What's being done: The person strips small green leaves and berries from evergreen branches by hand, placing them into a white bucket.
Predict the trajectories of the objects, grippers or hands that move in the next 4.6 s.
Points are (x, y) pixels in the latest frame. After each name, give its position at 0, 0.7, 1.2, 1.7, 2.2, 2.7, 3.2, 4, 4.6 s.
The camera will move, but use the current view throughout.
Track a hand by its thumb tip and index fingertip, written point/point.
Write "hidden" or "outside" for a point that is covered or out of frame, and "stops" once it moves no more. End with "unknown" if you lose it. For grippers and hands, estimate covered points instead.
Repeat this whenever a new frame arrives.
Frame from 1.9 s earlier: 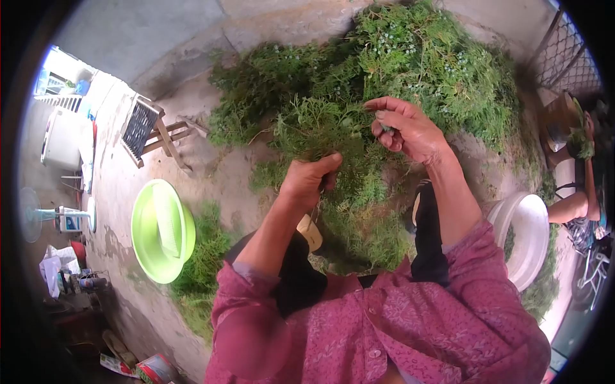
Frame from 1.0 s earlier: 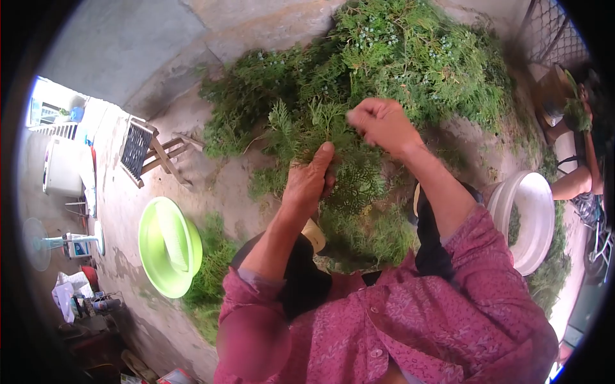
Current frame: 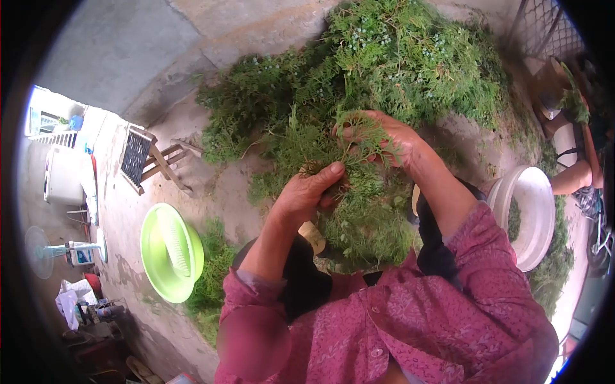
leafy evergreen sprig: (329, 149) (311, 136) (312, 134) (320, 132) (303, 129) (303, 128) (310, 126) (322, 119) (306, 111)
handful of green berries: (371, 133) (382, 122) (370, 131) (381, 136) (393, 106) (378, 140) hidden hidden hidden
left hand: (336, 162)/(343, 182) (289, 134)/(299, 147) (297, 135)/(308, 151) (310, 137)/(317, 154) (296, 140)/(304, 157) (299, 134)/(307, 151) (307, 133)/(312, 150) (305, 111)/(324, 124) (285, 116)/(302, 128)
right hand: (344, 127)/(337, 129) (371, 99)/(363, 104) (358, 107)/(349, 111) (362, 119)/(361, 119) (389, 95)/(388, 100) (364, 129)/(354, 125) (378, 115)/(376, 114) (534, 204)/(541, 197) (394, 165)/(395, 162)

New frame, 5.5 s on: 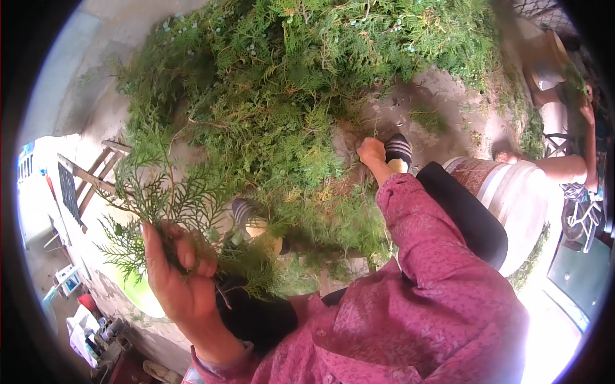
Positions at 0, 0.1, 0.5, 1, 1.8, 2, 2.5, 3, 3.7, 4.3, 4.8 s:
leafy evergreen sprig: (178, 219) (179, 220) (183, 218) (186, 213) (147, 231) (130, 246) (129, 264) (137, 251) (162, 177) (132, 205) (126, 206)
handful of green berries: hidden hidden hidden hidden hidden hidden hidden hidden hidden (488, 144) (320, 243)
left hand: (141, 226)/(169, 229) (141, 227)/(167, 229) (149, 225)/(177, 229) (152, 227)/(184, 230) (121, 252)/(156, 252) (108, 264)/(142, 261) (113, 272)/(156, 275) (132, 270)/(196, 266) (130, 207)/(201, 203) (98, 224)/(146, 228) (93, 229)/(134, 229)
right hand: (359, 147)/(363, 145) (361, 150)/(365, 147) (337, 132)/(338, 126) (332, 120)/(332, 115) (342, 140)/(348, 133) (340, 134)/(348, 127) (354, 128)/(357, 108) (268, 278)/(286, 252) (375, 245)/(361, 222) (504, 120)/(493, 115) (332, 283)/(279, 184)

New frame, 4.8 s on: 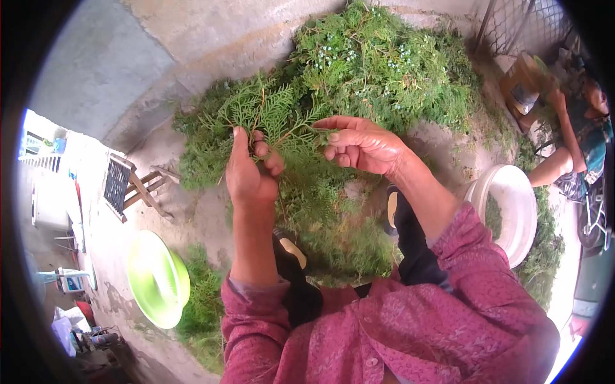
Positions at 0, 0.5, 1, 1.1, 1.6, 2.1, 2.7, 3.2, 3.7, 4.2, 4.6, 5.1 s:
leafy evergreen sprig: (261, 125) (276, 125) (233, 127) (228, 131) (226, 137) (208, 148) (237, 132) (290, 151) (297, 150) (307, 149) (282, 183) hidden
handful of green berries: (329, 139) (323, 144) (317, 148) (308, 173) (319, 156) (331, 139) (348, 127) (363, 117) hidden hidden hidden hidden
left hand: (236, 131)/(257, 137) (253, 131)/(273, 141) (197, 139)/(212, 142) (189, 144)/(204, 146) (187, 150)/(202, 151) (171, 156)/(183, 162) (213, 141)/(236, 157) (285, 169)/(275, 166) (282, 173)/(276, 168) (286, 172)/(282, 168) (263, 205)/(261, 202) (229, 331)/(221, 334)
right hand: (331, 141)/(317, 127) (337, 123)/(340, 121) (317, 141)/(313, 139) (307, 163)/(303, 161) (274, 173)/(277, 171) (327, 132)/(321, 130) (298, 162)/(300, 162) (353, 97)/(348, 103) (332, 152)/(328, 143) (330, 143)/(331, 144) (444, 135)/(449, 149) (497, 218)/(500, 209)

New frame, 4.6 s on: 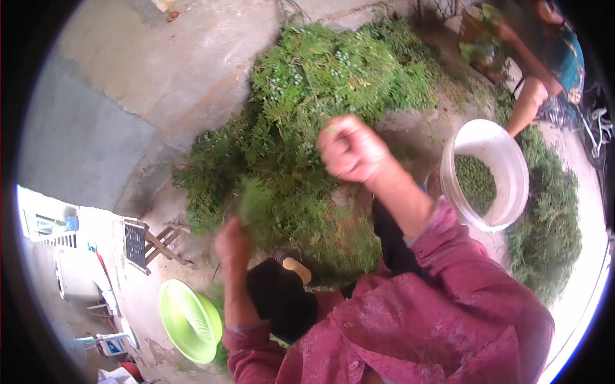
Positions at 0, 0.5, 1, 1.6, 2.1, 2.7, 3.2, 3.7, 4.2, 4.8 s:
evergreen branch with bare woody stem: hidden hidden hidden hidden hidden (312, 249) (279, 218) (241, 187) (230, 181) (235, 184)
left hand: (242, 227)/(240, 226) (256, 349)/(250, 353) (244, 333)/(240, 335) (217, 236)/(204, 228) (213, 245)/(200, 237) (220, 231)/(212, 231) (278, 217)/(271, 200) (237, 183)/(233, 175) (216, 179)/(217, 178) (224, 184)/(227, 182)
right hand: (333, 127)/(345, 135) (475, 177)/(477, 167) (478, 170)/(477, 156) (312, 237)/(309, 226) (294, 260)/(293, 253) (303, 239)/(304, 239) (263, 205)/(266, 205) (241, 173)/(239, 177) (262, 165)/(262, 159) (253, 167)/(252, 164)

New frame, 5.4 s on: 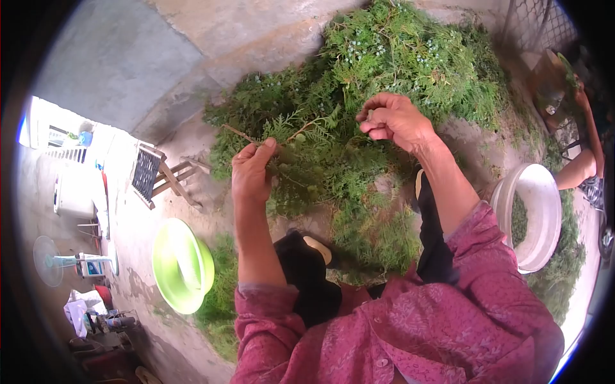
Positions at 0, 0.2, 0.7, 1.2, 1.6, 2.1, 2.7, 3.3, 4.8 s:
evergreen branch with bare woody stem: (290, 146) (292, 144) (312, 148) (291, 150) (319, 144) (295, 142) (317, 145) (323, 151) (282, 138)
handful of green berries: (370, 116) (369, 119) (367, 127) (365, 135) (354, 145) (340, 159) hidden hidden (355, 140)
left hand: (270, 139)/(272, 147) (270, 135)/(273, 140) (302, 141)/(305, 146) (275, 145)/(276, 146) (304, 139)/(306, 139) (280, 132)/(283, 137) (308, 136)/(311, 142) (316, 138)/(314, 154) (261, 128)/(268, 133)
right hand: (369, 120)/(365, 113) (347, 130)/(345, 123) (329, 139)/(326, 133) (362, 140)/(353, 139) (332, 148)/(328, 145) (341, 156)/(331, 156) (324, 163)/(326, 154) (334, 159)/(334, 161) (341, 124)/(341, 131)

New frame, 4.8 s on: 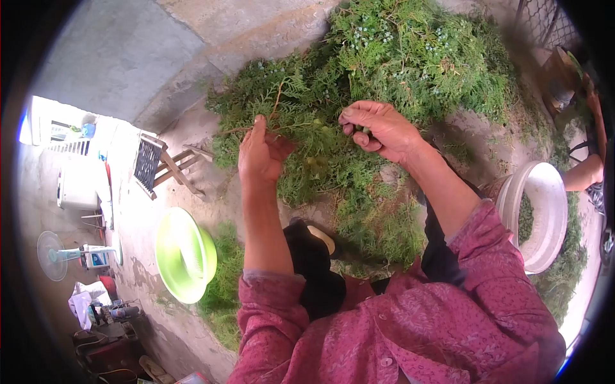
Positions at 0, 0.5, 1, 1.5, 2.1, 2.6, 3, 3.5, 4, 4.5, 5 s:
evergreen branch with bare woody stem: (283, 127) (296, 128) (323, 138) (288, 130) (303, 134) (295, 132) (276, 125) (298, 127) (279, 140) (273, 144) (281, 142)
handful of green berries: (361, 130) (364, 128) (366, 127) (376, 133) (433, 140) (475, 148) (502, 155) hidden hidden hidden hidden
left hand: (260, 117)/(269, 122) (276, 114)/(284, 122) (317, 132)/(316, 130) (284, 130)/(270, 126) (301, 131)/(288, 130) (296, 131)/(279, 124) (265, 117)/(266, 119) (286, 111)/(290, 119) (273, 122)/(279, 123) (256, 122)/(265, 130) (266, 117)/(276, 127)
right hand: (346, 113)/(346, 120) (327, 143)/(328, 135) (353, 110)/(356, 114) (361, 115)/(357, 121) (333, 132)/(333, 117) (331, 152)/(331, 153) (503, 133)/(495, 127) (495, 162)/(502, 142) (309, 178)/(292, 164) (332, 184)/(330, 173) (312, 175)/(316, 159)

